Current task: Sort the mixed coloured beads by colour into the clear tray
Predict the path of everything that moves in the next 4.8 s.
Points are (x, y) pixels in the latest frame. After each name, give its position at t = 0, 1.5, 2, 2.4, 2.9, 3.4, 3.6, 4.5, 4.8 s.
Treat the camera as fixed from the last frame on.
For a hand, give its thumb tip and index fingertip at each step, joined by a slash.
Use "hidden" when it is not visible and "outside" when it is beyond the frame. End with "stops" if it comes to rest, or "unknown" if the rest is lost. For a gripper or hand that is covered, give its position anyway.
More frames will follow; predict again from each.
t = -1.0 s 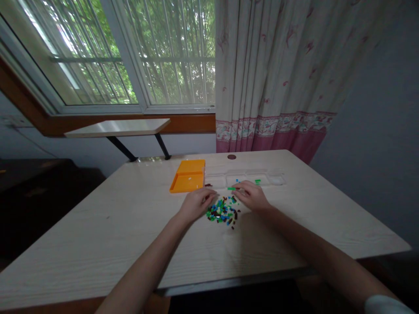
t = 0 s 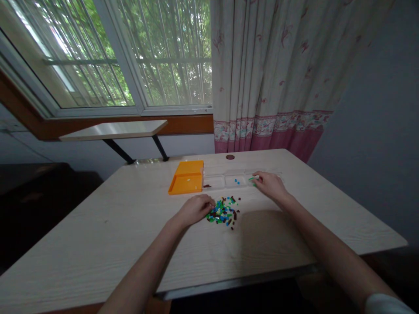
light blue bead: hidden hidden hidden (220, 208) (221, 208) (237, 184) (239, 182) hidden hidden
left hand: (212, 207)/(214, 209) (216, 206)/(215, 209) (215, 207)/(216, 209) (221, 212)/(222, 210) (222, 211)/(221, 210) (206, 202)/(208, 203) (207, 204)/(207, 205) (210, 208)/(220, 205) (210, 207)/(218, 204)
right hand: (255, 179)/(254, 176) (226, 223)/(223, 217) (224, 217)/(224, 216) (225, 211)/(222, 207) (225, 210)/(223, 205) (240, 188)/(237, 184) (243, 185)/(240, 181) (233, 193)/(229, 190) (228, 205)/(224, 202)

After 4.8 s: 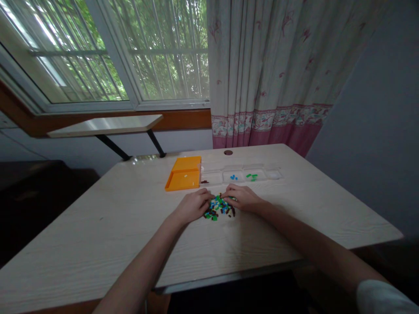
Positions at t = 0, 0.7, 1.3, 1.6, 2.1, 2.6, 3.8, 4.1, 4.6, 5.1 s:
yellow bead: hidden hidden hidden hidden hidden hidden (225, 189) (242, 173) (243, 172) (276, 172)
left hand: (207, 202)/(215, 200) (208, 205)/(217, 204) (209, 203)/(216, 202) (212, 204)/(214, 205) (213, 205)/(214, 205) (215, 201)/(215, 203) (214, 198)/(217, 195) (210, 199)/(212, 198) stops
right hand: (226, 200)/(221, 198) (225, 206)/(219, 204) (223, 210)/(219, 207) (222, 210)/(218, 207) (221, 208)/(218, 206) (221, 205)/(219, 203) (229, 191)/(226, 190) (247, 176)/(244, 175) (250, 174)/(246, 173) (280, 170)/(280, 172)

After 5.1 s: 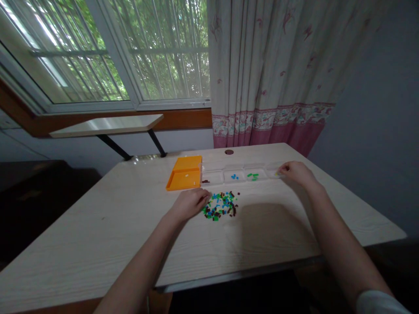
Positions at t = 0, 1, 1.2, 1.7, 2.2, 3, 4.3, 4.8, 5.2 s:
green bead: hidden hidden hidden hidden (222, 207) (228, 192) (257, 171) hidden hidden
left hand: (209, 197)/(209, 200) (213, 219)/(204, 214) (214, 219)/(206, 214) (216, 214)/(210, 212) (220, 211)/(220, 207) (207, 199)/(210, 197) (204, 207)/(206, 208) (213, 199)/(212, 204) (220, 202)/(218, 205)
right hand: (281, 170)/(282, 171) (222, 222)/(220, 219) (223, 215)/(222, 214) (228, 219)/(224, 217) (225, 209)/(223, 205) (231, 195)/(229, 192) (261, 171)/(260, 170) (234, 191)/(232, 189) (224, 207)/(223, 203)

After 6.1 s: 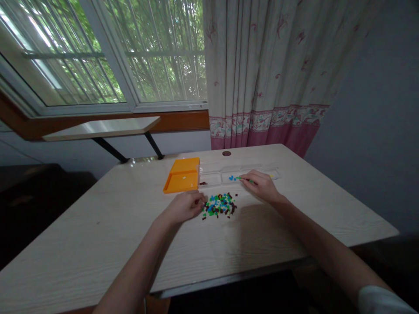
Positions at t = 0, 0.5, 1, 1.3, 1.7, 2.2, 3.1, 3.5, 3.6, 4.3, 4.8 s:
green bead: (238, 178) (241, 175) (250, 175) hidden hidden hidden hidden hidden hidden hidden hidden
dark brown bead: hidden hidden hidden hidden hidden hidden (221, 199) (218, 194) (215, 191) (213, 190) (201, 179)
left hand: (202, 204)/(204, 204) (203, 206)/(205, 206) (203, 205)/(204, 206) (204, 204)/(203, 206) (205, 204)/(205, 204) (209, 204)/(208, 206) (219, 205)/(221, 201) (215, 199)/(217, 195) (212, 196)/(214, 192) (210, 195)/(212, 191) (201, 181)/(201, 181)
right hand: (243, 181)/(240, 180) (246, 178)/(243, 177) (253, 174)/(250, 173) (235, 189)/(233, 190) (231, 196)/(229, 197) (237, 209)/(230, 211) (224, 200)/(223, 203) (233, 198)/(229, 198) (238, 199)/(232, 200) (234, 205)/(228, 205) (233, 207)/(229, 204)

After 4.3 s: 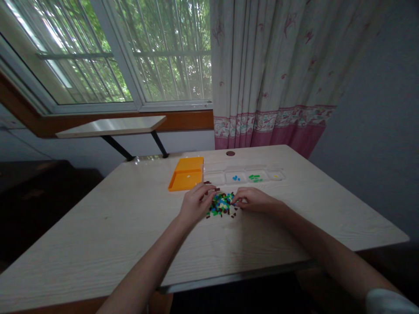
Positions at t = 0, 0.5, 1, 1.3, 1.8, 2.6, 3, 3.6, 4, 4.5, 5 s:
dark brown bead: (217, 189) (205, 178) (214, 178) stops
light blue bead: hidden hidden hidden hidden (229, 203) (228, 197) (241, 178) (241, 179) (241, 177) (240, 181) (240, 181)
left hand: (215, 193)/(217, 190) (205, 180)/(205, 179) (216, 191)/(217, 191) (221, 196)/(222, 196) (228, 205)/(226, 202) (227, 200)/(225, 199) (210, 194)/(208, 197) (204, 203)/(205, 203) (209, 202)/(211, 204) (220, 207)/(222, 208) (218, 205)/(222, 205)
right hand: (237, 205)/(232, 205) (237, 207)/(232, 203) (237, 208)/(230, 205) (235, 204)/(229, 203) (231, 202)/(231, 202) (231, 200)/(229, 197) (244, 182)/(241, 179) (245, 182)/(241, 178) (245, 180)/(242, 176) (243, 178)/(242, 174) (230, 207)/(225, 206)

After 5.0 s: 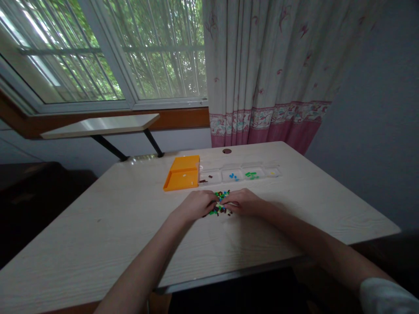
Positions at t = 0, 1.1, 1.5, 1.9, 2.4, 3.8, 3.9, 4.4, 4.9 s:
white bead: hidden hidden hidden (222, 194) (224, 195) (188, 178) stops
left hand: (214, 204)/(218, 203) (214, 202)/(219, 201) (218, 201)/(221, 202) (220, 198)/(222, 198) (221, 198)/(223, 198) (188, 177)/(187, 178) (185, 178)/(183, 179) (213, 189)/(215, 189) (225, 197)/(223, 196)
right hand: (227, 206)/(221, 205) (229, 208)/(226, 210) (226, 200)/(224, 200) (225, 197)/(224, 194) (224, 198)/(224, 193) (230, 198)/(227, 196) (230, 198)/(228, 196) (229, 195)/(229, 194) (225, 195)/(225, 195)

